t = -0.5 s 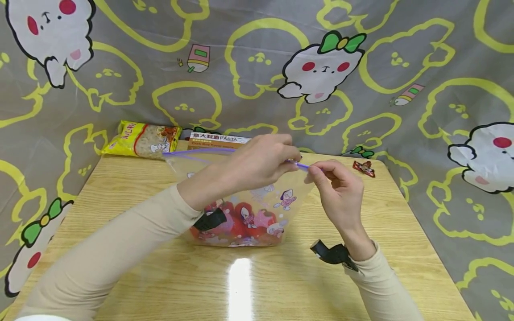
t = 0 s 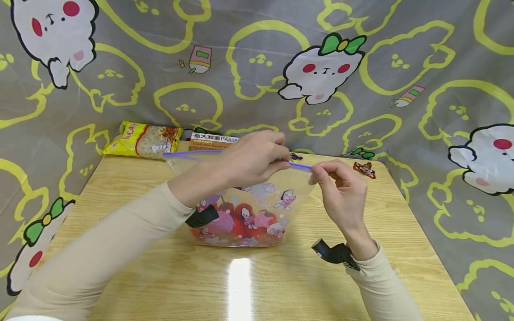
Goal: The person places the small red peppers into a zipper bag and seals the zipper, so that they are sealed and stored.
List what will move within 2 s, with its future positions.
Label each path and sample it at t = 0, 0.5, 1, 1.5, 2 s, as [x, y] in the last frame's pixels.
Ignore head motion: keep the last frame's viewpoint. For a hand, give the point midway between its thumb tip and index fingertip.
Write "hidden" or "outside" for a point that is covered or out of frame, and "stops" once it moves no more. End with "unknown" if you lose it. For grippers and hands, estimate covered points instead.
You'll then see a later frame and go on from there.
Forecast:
left hand: [296, 167] [261, 161] [224, 155] [202, 152] [206, 163]
right hand: [321, 169] [326, 169] [331, 168] [329, 163] [271, 170]

